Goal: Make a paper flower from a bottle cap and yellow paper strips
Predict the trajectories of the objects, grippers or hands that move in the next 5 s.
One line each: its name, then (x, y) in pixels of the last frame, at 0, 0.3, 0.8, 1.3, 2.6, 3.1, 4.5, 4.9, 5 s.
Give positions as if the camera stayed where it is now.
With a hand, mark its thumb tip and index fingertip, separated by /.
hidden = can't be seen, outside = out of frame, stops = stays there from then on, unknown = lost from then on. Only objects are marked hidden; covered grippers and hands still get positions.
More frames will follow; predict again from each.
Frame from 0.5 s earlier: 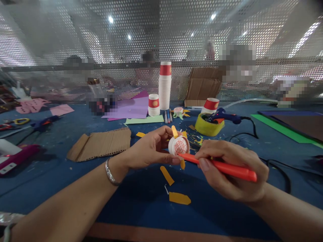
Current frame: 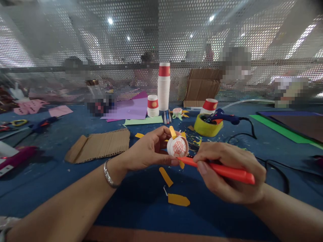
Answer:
white cap with red grid pattern and yellow strips: (178, 147) (178, 147) (179, 148) (181, 151) (181, 153) (182, 156) (181, 158) stops
orange-red marker pen: (216, 169) (218, 168) (219, 169) (220, 170) (219, 172) (222, 170) (224, 166) stops
left hand: (181, 167)/(176, 142) (181, 167)/(176, 141) (182, 170)/(177, 143) (183, 173)/(178, 147) (184, 171)/(179, 150) (183, 174)/(180, 152) (183, 175)/(184, 153) stops
right hand: (201, 159)/(198, 169) (203, 159)/(200, 169) (204, 158)/(201, 169) (204, 161)/(201, 169) (203, 162)/(201, 171) (205, 159)/(202, 165) (209, 154)/(205, 163) stops

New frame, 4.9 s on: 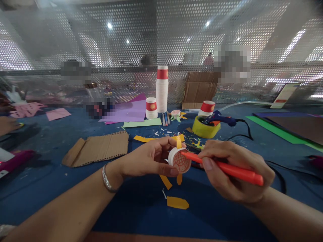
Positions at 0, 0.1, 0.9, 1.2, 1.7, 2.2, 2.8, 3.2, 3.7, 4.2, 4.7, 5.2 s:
white cap with red grid pattern and yellow strips: (180, 160) (180, 161) (179, 161) (178, 159) (177, 158) (163, 135) (155, 132) (155, 134) (161, 140) (167, 150) (161, 144) (155, 133)
orange-red marker pen: (223, 167) (222, 166) (223, 164) (223, 164) (224, 163) (209, 139) (189, 136) (184, 144) (184, 157) (184, 156) (185, 157) (180, 162)
left hand: (181, 177)/(181, 156) (181, 177)/(181, 156) (180, 174)/(182, 158) (179, 172)/(182, 154) (178, 170)/(181, 154) (166, 138)/(169, 132) (160, 128)/(160, 128) (160, 128)/(157, 130) (166, 136)/(163, 135) (170, 149)/(168, 144) (165, 141)/(159, 139) (157, 127)/(154, 129)
right hand: (207, 155)/(204, 163) (207, 155)/(204, 163) (207, 153)/(205, 160) (207, 153)/(205, 162) (207, 153)/(206, 160) (199, 134)/(196, 136) (183, 143)/(179, 134) (183, 149)/(177, 145) (182, 158)/(183, 164) (184, 156)/(182, 162) (189, 156)/(180, 158) (184, 162)/(173, 164)

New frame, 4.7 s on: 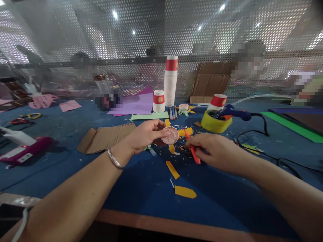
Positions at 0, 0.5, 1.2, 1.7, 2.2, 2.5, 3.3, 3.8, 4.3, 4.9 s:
white cap with red grid pattern and yellow strips: (170, 135) (163, 124) (162, 123) (160, 121) (152, 106) (161, 116) (161, 123) (162, 123) (162, 128) (163, 132)
orange-red marker pen: (193, 149) (188, 153) (183, 156) stops
blue hot glue gun: (232, 113) (232, 113) (232, 113) (232, 113) (232, 113) (232, 113) (232, 113) (232, 107) (257, 89) (218, 109)
left hand: (174, 133)/(167, 130) (166, 118)/(162, 120) (168, 121)/(162, 120) (165, 116)/(160, 118) (154, 101)/(152, 104) (165, 110)/(161, 113) (166, 120)/(164, 120) (164, 120)/(165, 120) (161, 122)/(167, 121) (159, 130)/(161, 127)
right hand: (197, 149)/(187, 150) (192, 153)/(180, 155) (202, 140)/(198, 144) (216, 145)/(218, 151) (198, 143)/(200, 150) (202, 143)/(204, 150) (246, 106)/(247, 107) (235, 112)/(239, 117) (245, 98)/(248, 104) (213, 122)/(226, 137)

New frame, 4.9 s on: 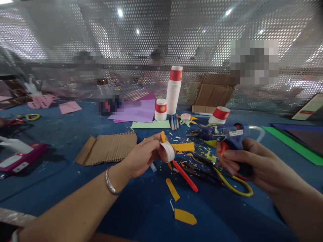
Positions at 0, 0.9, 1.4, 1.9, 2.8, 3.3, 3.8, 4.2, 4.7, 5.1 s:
white cap with red grid pattern and yellow strips: (167, 152) (173, 155) (172, 152) (170, 152) (171, 155) (171, 154) (169, 152) (165, 144) (168, 147) (168, 148)
blue hot glue gun: (226, 138) (222, 139) (226, 142) (226, 149) (227, 151) (228, 152) (227, 152) (231, 151) (227, 154) (225, 154)
left hand: (162, 149)/(165, 146) (179, 150)/(181, 150) (178, 152)/(177, 148) (172, 152)/(171, 152) (172, 155)/(170, 155) (173, 153)/(170, 154) (172, 153)/(170, 153) (167, 145)/(166, 145) (168, 147)/(167, 144) (169, 149)/(168, 145)
right hand: (220, 151)/(232, 165) (213, 151)/(225, 168) (216, 154)/(227, 173) (217, 159)/(225, 171) unknown

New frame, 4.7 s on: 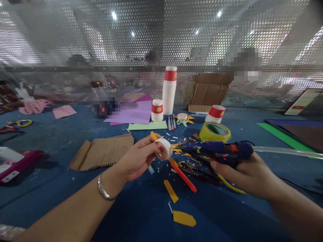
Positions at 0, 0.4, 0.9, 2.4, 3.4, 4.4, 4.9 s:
white cap with red grid pattern and yellow strips: (164, 149) (164, 149) (164, 149) (159, 145) (151, 135) (150, 135) (147, 133)
blue hot glue gun: (223, 152) (221, 153) (222, 152) hidden (224, 132) stops
left hand: (164, 148)/(162, 145) (165, 150)/(164, 146) (165, 149)/(163, 146) (158, 139)/(163, 141) (149, 134)/(148, 137) (148, 133)/(147, 137) (144, 132)/(141, 135)
right hand: (212, 160)/(208, 166) (211, 161)/(206, 164) (214, 160)/(214, 172) unknown

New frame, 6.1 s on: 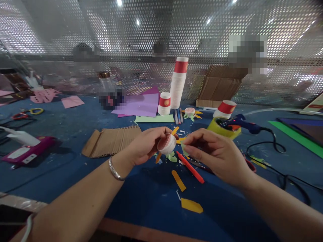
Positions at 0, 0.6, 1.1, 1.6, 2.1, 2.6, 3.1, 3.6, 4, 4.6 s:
white cap with red grid pattern and yellow strips: (167, 144) (168, 152) (168, 154) (167, 150) (168, 149) (160, 131) (161, 131) (162, 135) (166, 138) (169, 139)
small light green paper piece: (182, 145) (179, 155) (180, 158) (179, 153) (177, 147) (169, 125) (171, 126) (172, 128) (176, 131) (178, 130)
small light green paper piece: hidden hidden hidden hidden hidden (173, 155) (174, 156) (180, 142) stops
left hand: (167, 138)/(174, 137) (170, 147)/(178, 147) (171, 150)/(179, 151) (169, 147)/(176, 145) (169, 145)/(175, 144) (160, 123)/(160, 127) (162, 124)/(160, 128) (162, 128)/(164, 130) (164, 134)/(166, 133) (167, 135)/(165, 133)
right hand: (184, 148)/(184, 146) (180, 156)/(182, 157) (181, 158)/(178, 161) (185, 156)/(178, 149) (186, 156)/(178, 148) (178, 153)/(173, 154) (174, 151)/(168, 151) (183, 141)/(181, 140) stops

